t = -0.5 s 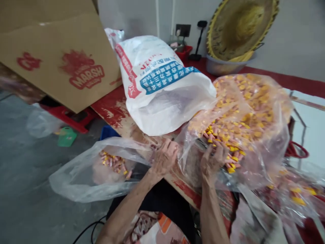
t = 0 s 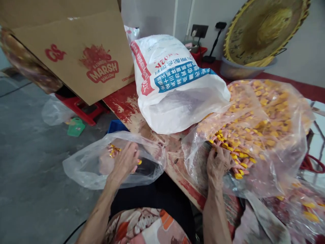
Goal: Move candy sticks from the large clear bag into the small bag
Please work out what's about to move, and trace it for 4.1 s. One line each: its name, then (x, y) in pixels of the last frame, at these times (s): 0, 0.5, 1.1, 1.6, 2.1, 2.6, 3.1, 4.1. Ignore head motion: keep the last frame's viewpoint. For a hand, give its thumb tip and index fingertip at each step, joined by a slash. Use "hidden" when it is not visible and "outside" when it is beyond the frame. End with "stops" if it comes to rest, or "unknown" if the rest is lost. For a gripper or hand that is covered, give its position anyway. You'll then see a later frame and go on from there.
pink candy stick with yellow cap: (139, 162) (133, 169) (133, 169) hidden hidden hidden hidden hidden
pink candy stick with yellow cap: hidden (202, 148) (192, 146) (193, 142) (194, 142) (199, 161) (189, 152) hidden
left hand: (137, 149)/(138, 149) (176, 151)/(178, 149) (171, 138)/(176, 140) (181, 117)/(183, 116) (177, 142)/(179, 137) (196, 162)/(198, 159) (191, 152)/(187, 150) (180, 144)/(182, 145)
right hand: (214, 149)/(211, 146) (200, 146)/(201, 145) (193, 146)/(189, 144) (196, 144)/(193, 140) (197, 142)/(194, 143) (206, 140)/(191, 142) (208, 145)/(209, 136) (210, 139)/(208, 137)

